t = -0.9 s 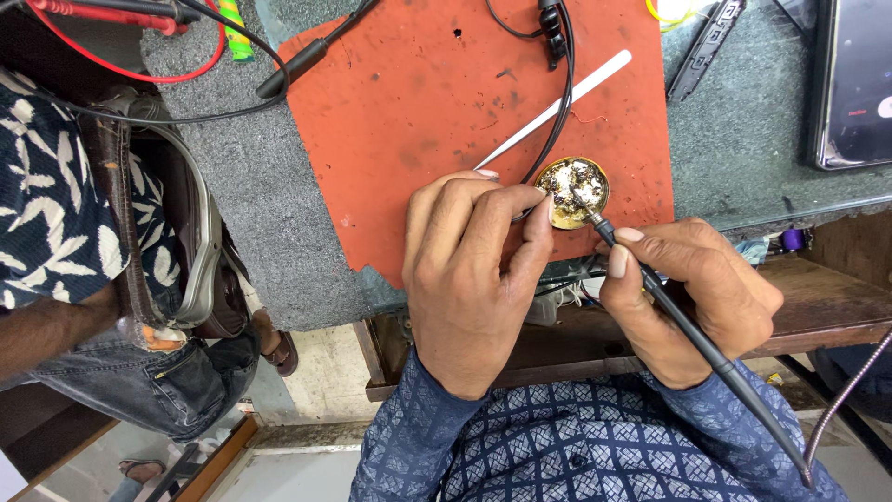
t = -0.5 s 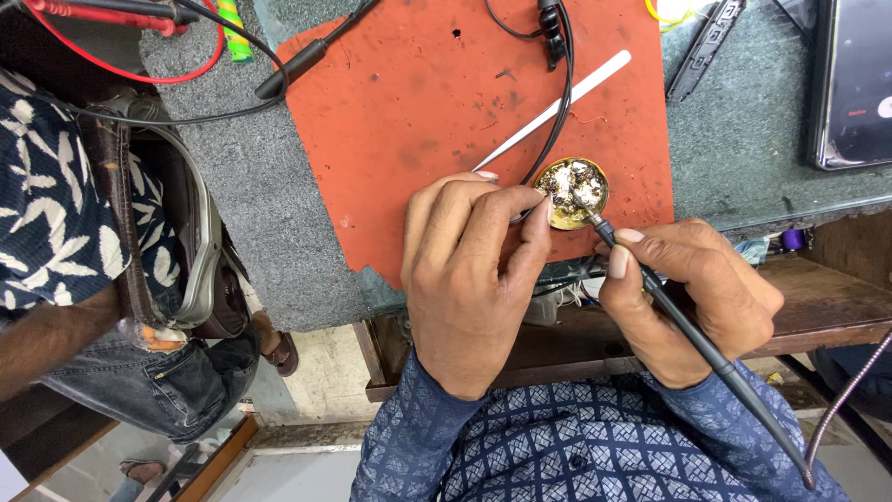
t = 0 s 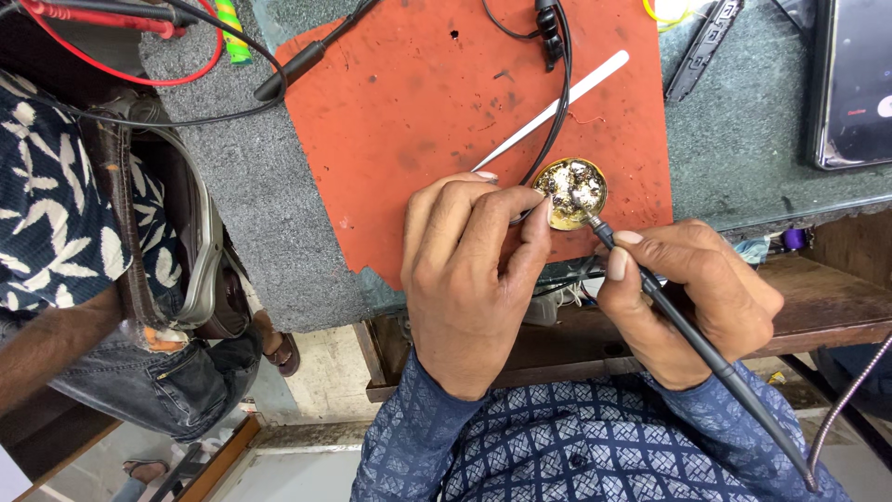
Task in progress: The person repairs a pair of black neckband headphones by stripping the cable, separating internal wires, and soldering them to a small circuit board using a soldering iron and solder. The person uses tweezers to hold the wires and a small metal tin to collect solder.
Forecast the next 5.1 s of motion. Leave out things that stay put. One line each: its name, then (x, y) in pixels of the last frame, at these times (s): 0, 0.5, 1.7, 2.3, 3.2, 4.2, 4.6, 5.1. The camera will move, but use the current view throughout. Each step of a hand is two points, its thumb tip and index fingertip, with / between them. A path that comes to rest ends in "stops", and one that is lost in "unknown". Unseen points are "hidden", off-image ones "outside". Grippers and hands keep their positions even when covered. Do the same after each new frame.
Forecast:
black soldering iron: (693, 336) (692, 335) (692, 336) (693, 334) (692, 333) (696, 334) (696, 337) outside
right hand: (609, 248)/(639, 243) (609, 247)/(640, 240) (605, 250)/(631, 238) (610, 249)/(634, 238) (605, 248)/(633, 239) (607, 250)/(633, 239) (608, 250)/(635, 239) (837, 210)/(873, 200)

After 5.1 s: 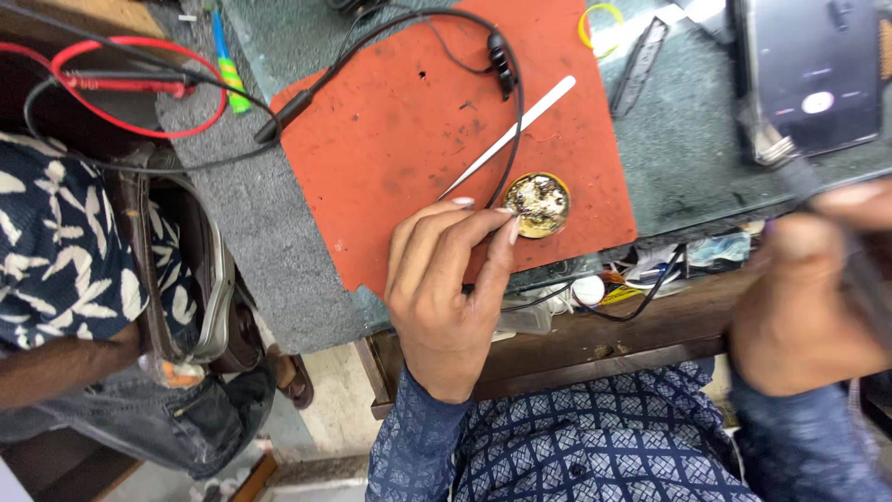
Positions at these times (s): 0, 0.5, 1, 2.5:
black smartphone with lit screen: (811, 63) (811, 63) (811, 63) (554, 446)
right hand: (781, 209)/(811, 198) outside outside (605, 481)/(600, 372)

